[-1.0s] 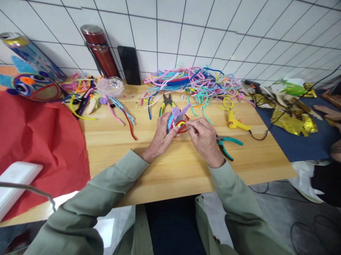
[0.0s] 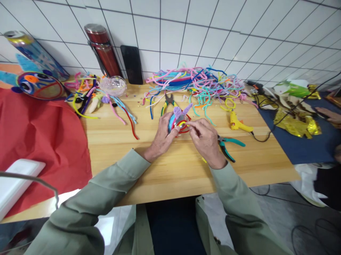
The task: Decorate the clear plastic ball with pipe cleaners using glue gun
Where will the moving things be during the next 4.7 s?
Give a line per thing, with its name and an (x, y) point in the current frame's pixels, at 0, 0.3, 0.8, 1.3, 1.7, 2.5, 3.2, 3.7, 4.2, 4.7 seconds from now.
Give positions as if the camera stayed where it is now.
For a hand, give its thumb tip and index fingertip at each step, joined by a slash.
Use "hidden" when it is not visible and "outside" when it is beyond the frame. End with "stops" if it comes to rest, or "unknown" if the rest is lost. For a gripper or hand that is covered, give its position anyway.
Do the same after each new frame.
yellow pipe cleaner: (183, 123) (182, 123) (184, 122) (189, 121) (196, 121) (189, 123) (184, 124) (193, 122) (193, 129) (194, 136)
left hand: (178, 128)/(175, 112) (178, 127)/(174, 112) (180, 126)/(176, 112) (188, 128)/(178, 110) (186, 129)/(176, 110) (185, 128)/(175, 109) stops
right hand: (192, 127)/(183, 124) (190, 126)/(183, 125) (188, 126)/(186, 124) (191, 125)/(190, 123) (197, 123)/(196, 121) (192, 125)/(190, 124) (192, 128)/(183, 127) (195, 122)/(193, 123) unknown

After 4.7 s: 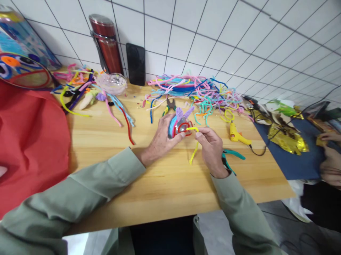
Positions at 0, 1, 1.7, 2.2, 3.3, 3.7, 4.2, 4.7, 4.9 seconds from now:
yellow pipe cleaner: (197, 145) (196, 145) (200, 146) (200, 151) (201, 146) (190, 129) (209, 144) (200, 164) (200, 164)
right hand: (194, 132)/(194, 131) (194, 131)/(193, 129) (197, 131)/(198, 131) (197, 130)/(197, 134) (195, 130)/(193, 129) (194, 128)/(192, 130) (203, 130)/(202, 131) (243, 139)/(238, 130) (240, 141)/(235, 132)

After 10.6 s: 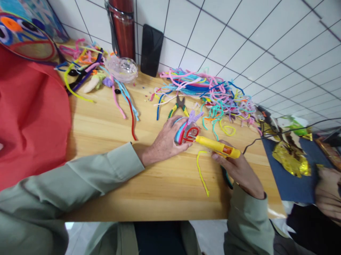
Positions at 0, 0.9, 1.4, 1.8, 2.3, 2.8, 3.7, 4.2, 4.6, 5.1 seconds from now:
yellow glue gun: (218, 148) (218, 148) (218, 148) (218, 148) (218, 147) (219, 148) (220, 148) (219, 147) (291, 145) (248, 147)
right hand: (211, 153)/(215, 157) (210, 153)/(215, 157) (210, 153)/(213, 157) (210, 154)/(215, 157) (211, 153)/(215, 158) (212, 154)/(215, 158) (211, 153)/(216, 158) (211, 154)/(211, 154) (268, 149)/(261, 145) (247, 151)/(249, 147)

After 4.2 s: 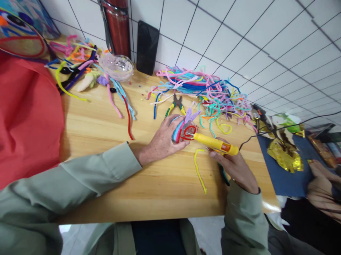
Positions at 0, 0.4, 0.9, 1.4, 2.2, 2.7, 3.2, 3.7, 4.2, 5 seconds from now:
plastic ball decorated with pipe cleaners and purple ears: (183, 130) (182, 130) (183, 129) (183, 129) (179, 120) (179, 120) (179, 120) (179, 120) (180, 117) (184, 130)
yellow pipe cleaner: (197, 169) (197, 169) (197, 169) (201, 178) (208, 180) (204, 162) (224, 161) (224, 153) (237, 135) (224, 133)
yellow glue gun: (216, 145) (286, 142) (244, 144) (246, 149) stops
left hand: (188, 143)/(187, 117) (186, 142)/(185, 118) (188, 144)/(184, 119) (189, 143)/(185, 118) (201, 177)/(199, 165) (190, 163)/(187, 168) (197, 163)/(191, 164) (189, 158)/(185, 164) (181, 119)/(172, 100) (188, 143)/(183, 121)
right hand: (208, 152)/(209, 152) (263, 146)/(256, 142) (243, 149)/(245, 144) (194, 158)/(196, 157) (207, 176)/(209, 173) (213, 160)/(210, 162) (199, 151)/(197, 159) (196, 151)/(197, 155) (214, 131)/(212, 134) (200, 129)/(200, 132)

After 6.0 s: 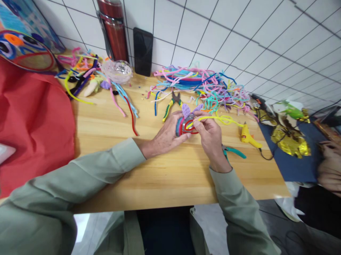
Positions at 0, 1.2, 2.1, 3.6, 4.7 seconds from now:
yellow pipe cleaner: (213, 118) (213, 122) (210, 130) (213, 133) (214, 132)
left hand: (190, 136)/(188, 115) (186, 130)/(187, 116) (185, 129)/(186, 116) (184, 128)/(186, 117) (186, 125)/(185, 118)

